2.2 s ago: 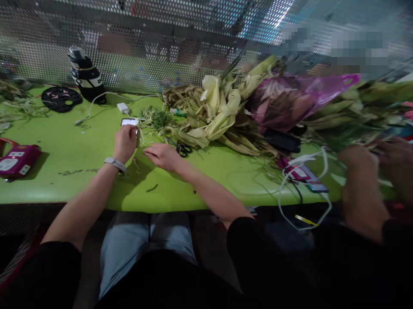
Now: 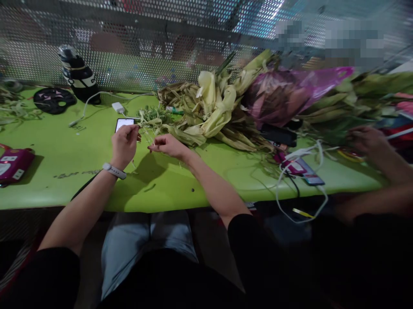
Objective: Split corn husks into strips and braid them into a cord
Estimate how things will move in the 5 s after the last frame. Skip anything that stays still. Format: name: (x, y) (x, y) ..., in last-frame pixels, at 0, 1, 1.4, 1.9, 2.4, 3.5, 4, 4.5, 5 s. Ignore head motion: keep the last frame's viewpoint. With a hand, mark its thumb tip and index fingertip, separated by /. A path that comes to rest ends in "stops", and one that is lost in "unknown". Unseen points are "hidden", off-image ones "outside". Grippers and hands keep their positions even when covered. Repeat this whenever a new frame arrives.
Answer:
thin knotted corn husk strips: (146, 136) (152, 137) (148, 134) (150, 133) (151, 133) (154, 140) (154, 141) (149, 138) (148, 139)
left hand: (138, 129)/(140, 131) (149, 137)/(151, 136) (145, 134)/(145, 134) (145, 136)/(147, 135) (149, 138)/(151, 136) (152, 141)/(152, 145) (152, 143)/(153, 145) (147, 138)/(147, 140) (147, 138)/(147, 140)
right hand: (146, 148)/(154, 151) (144, 143)/(146, 141) (144, 141)/(148, 144) (145, 139)/(146, 135) (159, 135)/(153, 128) (153, 139)/(153, 141) (156, 139)/(154, 140) (152, 143)/(154, 147) (151, 143)/(149, 144)

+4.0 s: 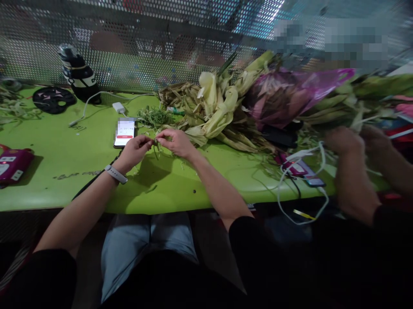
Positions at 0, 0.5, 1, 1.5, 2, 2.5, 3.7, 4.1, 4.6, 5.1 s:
thin knotted corn husk strips: (155, 142) (149, 138) (149, 139) (149, 138) (148, 141) (146, 142) (146, 137) (147, 139) (152, 138) (158, 148)
left hand: (153, 143)/(154, 146) (148, 139)/(148, 140) (148, 139)/(148, 140) (148, 137)/(149, 138) (147, 139)/(148, 138) (147, 139)/(148, 136) (147, 138)/(146, 134) (147, 138)/(147, 134) (153, 143)/(152, 140) (161, 146)/(157, 147)
right hand: (157, 139)/(155, 141) (153, 144)/(155, 148) (152, 143)/(150, 145) (148, 143)/(150, 145) (149, 145)/(152, 147) (143, 145)/(150, 149) (144, 138)/(150, 145) (145, 143)/(151, 147) (148, 132)/(156, 139) (154, 128)/(160, 141)

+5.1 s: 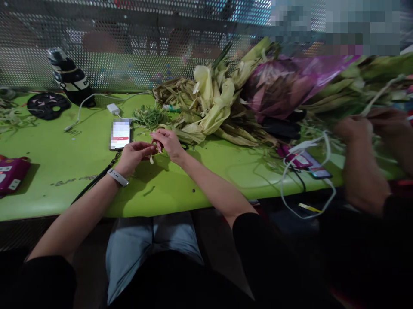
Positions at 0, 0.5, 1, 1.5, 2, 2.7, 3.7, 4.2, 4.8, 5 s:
thin knotted corn husk strips: (154, 149) (153, 146) (155, 150) (154, 153) (157, 159) (158, 156) (160, 156) (157, 154) stops
left hand: (157, 147)/(153, 148) (152, 146)/(151, 146) (156, 148)/(151, 149) (155, 149)/(151, 151) (160, 156)/(158, 160) (161, 154)/(158, 160) (159, 156)/(158, 153) (155, 155)/(156, 153) (155, 153)/(153, 153) (154, 153)/(153, 151)
right hand: (148, 130)/(155, 142) (153, 131)/(157, 140) (149, 135)/(156, 143) (162, 151)/(162, 150) (157, 139)/(157, 140) (163, 155)/(162, 154) (167, 157)/(163, 159) (165, 155)/(157, 153) (159, 157)/(155, 155) (159, 157)/(156, 154)

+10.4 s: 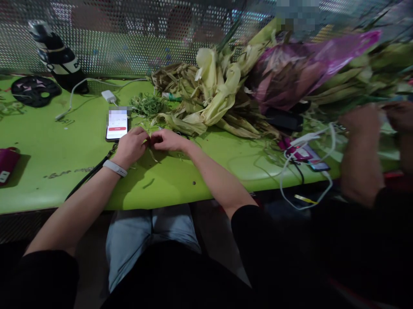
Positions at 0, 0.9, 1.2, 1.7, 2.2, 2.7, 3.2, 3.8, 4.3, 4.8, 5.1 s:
thin knotted corn husk strips: (150, 144) (149, 139) (149, 141) (151, 140) (152, 139) (153, 130) (148, 123) (150, 131) (150, 134) (147, 134) (147, 139)
left hand: (145, 142)/(148, 141) (146, 140)/(149, 137) (146, 141)/(148, 141) (149, 139)/(151, 141) (145, 141)/(149, 139) (143, 138)/(143, 140) (137, 118)/(138, 129) (140, 123)/(133, 134) (136, 123)/(130, 134) (144, 144)/(145, 130) (144, 143)/(147, 129)
right hand: (155, 147)/(152, 147) (153, 141)/(152, 140) (152, 144)/(152, 145) (153, 144)/(148, 142) (159, 139)/(159, 139) (160, 124)/(166, 123) (161, 115)/(166, 114) (156, 123)/(161, 124) (153, 129)/(159, 130) (144, 133)/(152, 133) (144, 130)/(150, 133)

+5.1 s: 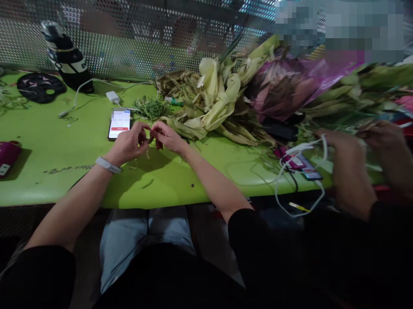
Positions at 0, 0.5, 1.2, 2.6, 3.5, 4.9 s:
thin knotted corn husk strips: (148, 140) (150, 135) (149, 140) (148, 137) (146, 136) (152, 126)
left hand: (145, 144)/(149, 130) (146, 136)/(148, 128) (147, 138)/(141, 132) (145, 136)/(146, 132) (145, 135)/(145, 131) (120, 116)/(115, 115)
right hand: (146, 131)/(152, 134) (147, 128)/(153, 133) (148, 141)/(146, 136) (155, 143)/(146, 136) (152, 142)/(147, 138) (162, 126)/(171, 131)

